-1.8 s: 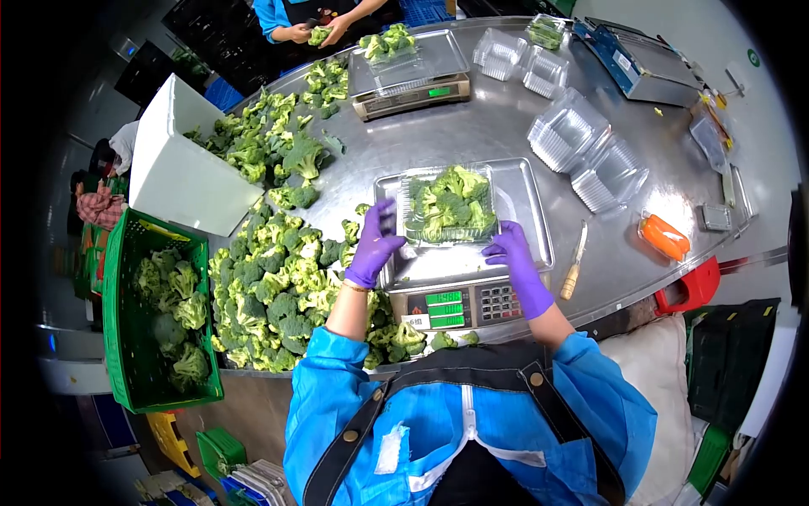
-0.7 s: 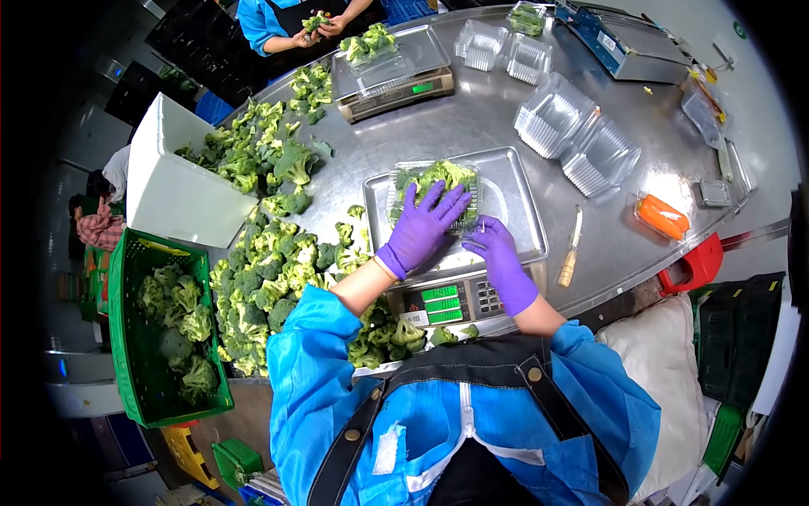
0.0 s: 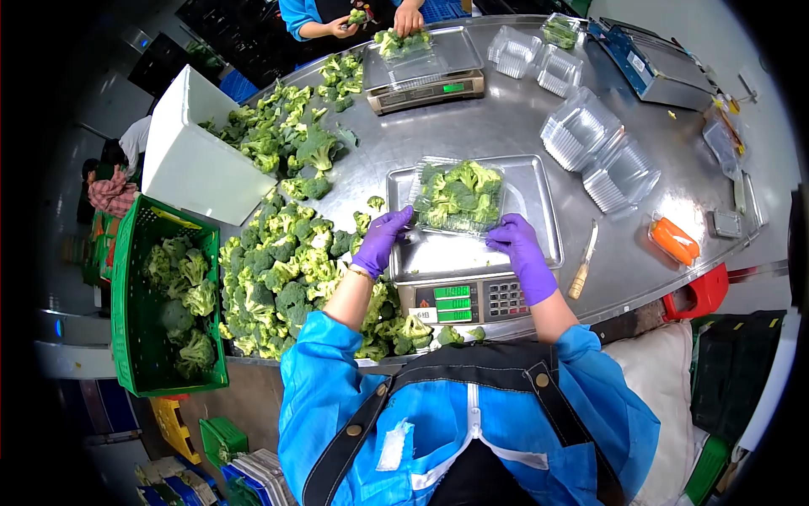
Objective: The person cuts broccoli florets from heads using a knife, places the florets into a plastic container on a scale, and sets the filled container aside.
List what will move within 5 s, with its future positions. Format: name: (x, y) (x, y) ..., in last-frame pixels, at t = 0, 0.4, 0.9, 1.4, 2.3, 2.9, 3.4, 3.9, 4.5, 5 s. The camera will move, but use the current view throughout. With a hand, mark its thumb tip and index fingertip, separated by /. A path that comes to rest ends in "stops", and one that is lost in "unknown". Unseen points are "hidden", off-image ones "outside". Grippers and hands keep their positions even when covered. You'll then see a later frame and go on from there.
clear clamshell container filled with broccoli: (458, 197) (459, 195) (459, 195) (455, 194) (618, 89) (624, 84) stops
open clear clamshell container: hidden hidden hidden hidden hidden (605, 164) (626, 189) (614, 182) (493, 190) (485, 185)
stack of clear clamshell containers: (600, 152) (600, 152) (600, 152) (600, 152) (600, 152) (600, 152) (630, 193) (609, 192) stops
left hand: (408, 209)/(411, 217) (407, 217)/(412, 209) (406, 213)/(408, 210) (407, 212)/(412, 217) (427, 193)/(452, 192) (435, 231)/(458, 227) (438, 242)/(459, 236) (431, 261)/(451, 253) (314, 283)/(298, 273) (265, 293)/(240, 288)
right hand: (493, 232)/(499, 219) (492, 233)/(499, 220) (491, 231)/(499, 220) (484, 234)/(484, 233) (639, 108)/(633, 102) (588, 177)/(598, 176) (584, 193)/(589, 202) (633, 209)/(629, 210) (480, 252)/(478, 226) (453, 256)/(441, 242)

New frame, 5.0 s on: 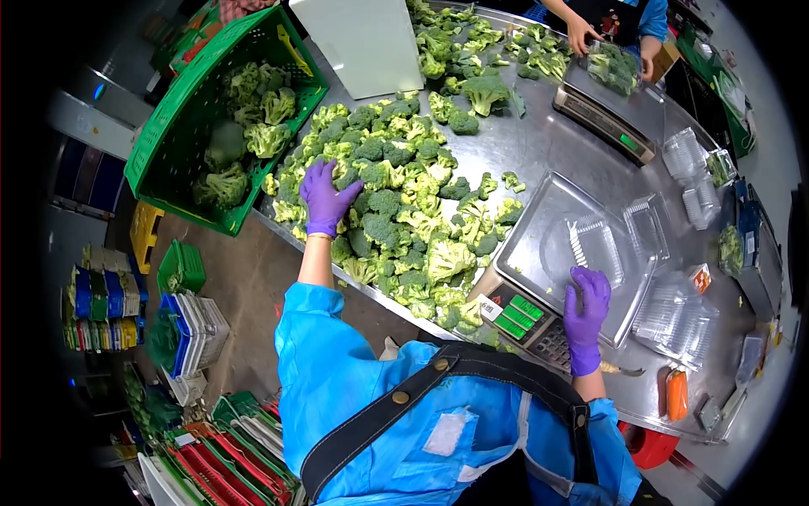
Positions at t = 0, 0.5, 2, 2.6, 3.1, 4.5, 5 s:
wooden-handled knife: (616, 369) (616, 369) (616, 369) (616, 369) (616, 369) (587, 364) (606, 366)
large broccoli floret: hidden (396, 153) (604, 295) (547, 301) (550, 298) (526, 264) (523, 264)
left hand: (357, 183)/(334, 160) (403, 162)/(394, 143) (600, 324)/(625, 284) (538, 306)/(550, 282) (533, 295)/(555, 282) (517, 277)/(535, 241) (507, 265)/(501, 216)
right hand: (573, 289)/(576, 272) (600, 289)/(610, 273) (625, 305)/(618, 285) (563, 336)/(570, 335) (602, 338)/(609, 328) (567, 378)/(555, 351) (599, 362)/(587, 350)

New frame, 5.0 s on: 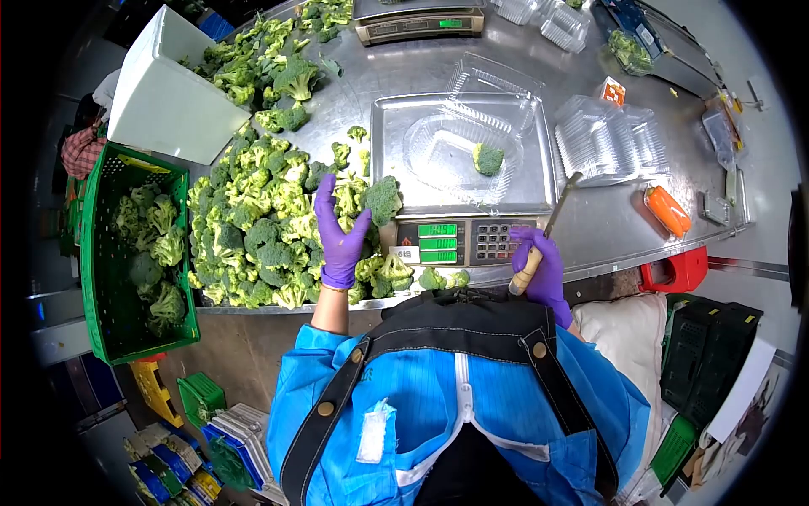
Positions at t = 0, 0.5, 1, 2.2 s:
wooden-handled knife: (545, 235) (507, 213) (406, 244) (469, 163)
large broccoli floret: (383, 200) (379, 199) (398, 220) (406, 234)
left hand: (369, 211)/(332, 176) (384, 217)/(378, 173) (384, 255)/(396, 200) (414, 243)/(420, 193)
right hand: (534, 236)/(514, 233) (492, 245)/(490, 238) (419, 259)/(421, 200) (474, 188)/(474, 160)

